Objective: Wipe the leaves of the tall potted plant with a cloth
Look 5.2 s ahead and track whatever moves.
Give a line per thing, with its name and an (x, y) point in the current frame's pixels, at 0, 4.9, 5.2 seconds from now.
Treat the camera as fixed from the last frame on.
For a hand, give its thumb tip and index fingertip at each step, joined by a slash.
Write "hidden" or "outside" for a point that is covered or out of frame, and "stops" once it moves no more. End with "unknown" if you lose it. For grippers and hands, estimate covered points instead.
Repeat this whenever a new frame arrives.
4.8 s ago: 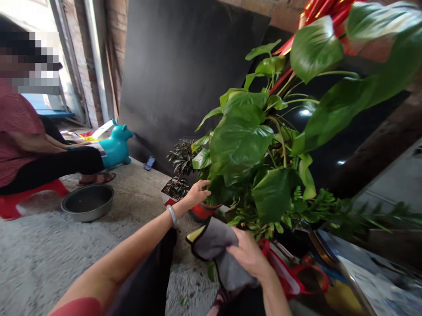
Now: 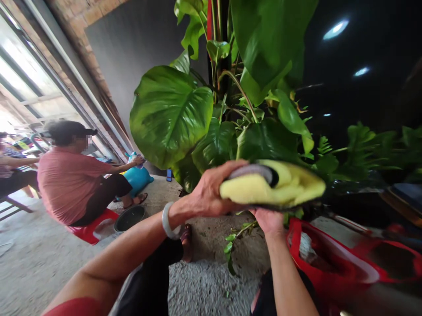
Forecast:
gray and yellow cloth: (272, 185) (236, 261) (240, 192)
left hand: (245, 202)/(249, 170) (224, 247)/(234, 242) (229, 207)/(230, 195)

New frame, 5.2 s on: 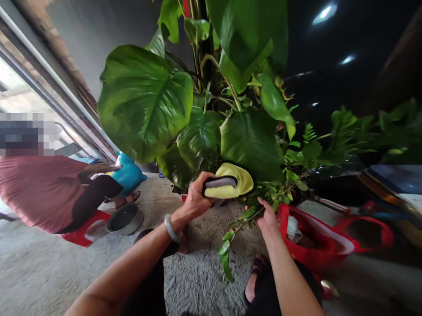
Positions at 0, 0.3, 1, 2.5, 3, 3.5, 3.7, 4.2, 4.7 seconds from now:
gray and yellow cloth: (228, 183) (235, 227) (221, 177) (190, 207) (202, 217) (201, 220) (198, 185) (196, 174) (201, 174)
trailing leafy plant stem: (240, 225) (239, 222) (235, 217) (237, 227) (236, 235) (234, 236) (236, 231) (236, 230) (233, 225)
left hand: (218, 198)/(218, 185) (218, 223)/(229, 216) (210, 193)/(210, 179) (177, 221)/(177, 206) (187, 234)/(189, 217) (187, 230)/(190, 217) (191, 213)/(188, 197) (191, 201)/(187, 184) (194, 198)/(190, 183)
right hand: (258, 198)/(261, 197) (259, 199)/(260, 198) (263, 197)/(257, 194) (259, 205)/(251, 205) (254, 216)/(247, 214) (256, 217)/(245, 214) (255, 217)/(243, 213) (254, 215)/(241, 212) (250, 212)/(239, 210)

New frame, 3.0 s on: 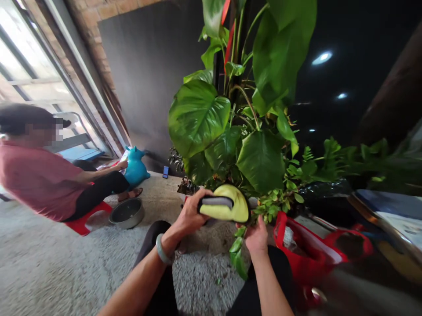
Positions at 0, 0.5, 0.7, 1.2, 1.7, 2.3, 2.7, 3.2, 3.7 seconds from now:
gray and yellow cloth: (225, 205) (224, 206) (225, 179) (225, 171) (225, 172) (229, 181) (223, 189) (228, 195) (224, 209)
trailing leafy plant stem: (243, 231) (241, 231) (243, 227) (243, 226) (241, 222) (237, 221) (236, 223) (234, 224) (229, 235)
left hand: (213, 216)/(215, 203) (212, 214)/(215, 203) (216, 200)/(216, 187) (218, 191)/(217, 177) (218, 190)/(216, 178) (220, 196)/(219, 185) (211, 201)/(213, 190) (215, 202)/(216, 192) (213, 213)/(215, 203)
right hand: (259, 215)/(252, 214) (261, 216)/(251, 213) (261, 215)/(250, 213) (259, 214)/(248, 211) (256, 212)/(245, 211) (252, 210)/(243, 210) stops

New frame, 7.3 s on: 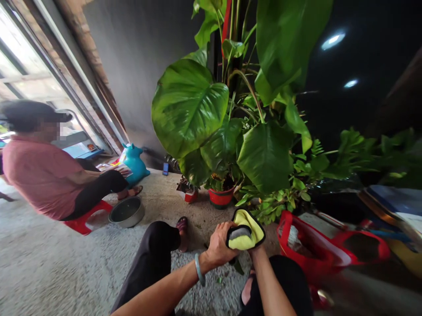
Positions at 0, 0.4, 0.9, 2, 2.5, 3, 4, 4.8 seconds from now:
gray and yellow cloth: (245, 232) (228, 200) (230, 201) (234, 218) (233, 230) (234, 240) (243, 228) (240, 223)
trailing leafy plant stem: hidden (237, 226) (236, 226) (226, 248) hidden hidden hidden hidden
left hand: (236, 248)/(238, 228) (226, 214)/(222, 198) (223, 216)/(221, 200) (223, 227)/(226, 212) (222, 237)/(226, 223) (227, 254)/(229, 239) (231, 234)/(234, 220) (222, 255)/(230, 240)

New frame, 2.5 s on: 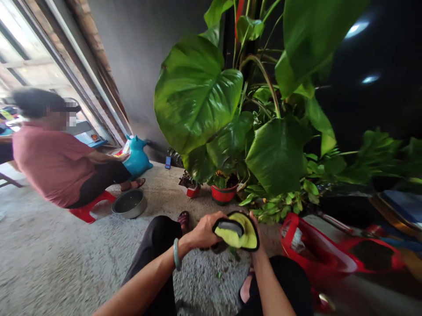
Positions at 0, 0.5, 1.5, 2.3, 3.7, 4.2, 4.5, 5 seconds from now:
gray and yellow cloth: (237, 232) (237, 241) (247, 231) (245, 226) (204, 180) (202, 173) (222, 160) (211, 181)
left hand: (224, 238)/(229, 224) (229, 255)/(231, 240) (234, 236)/(238, 222) (225, 259)/(234, 245) (206, 185)/(211, 186) (206, 185)/(211, 186) (205, 183)/(210, 183) (203, 181)/(208, 183)

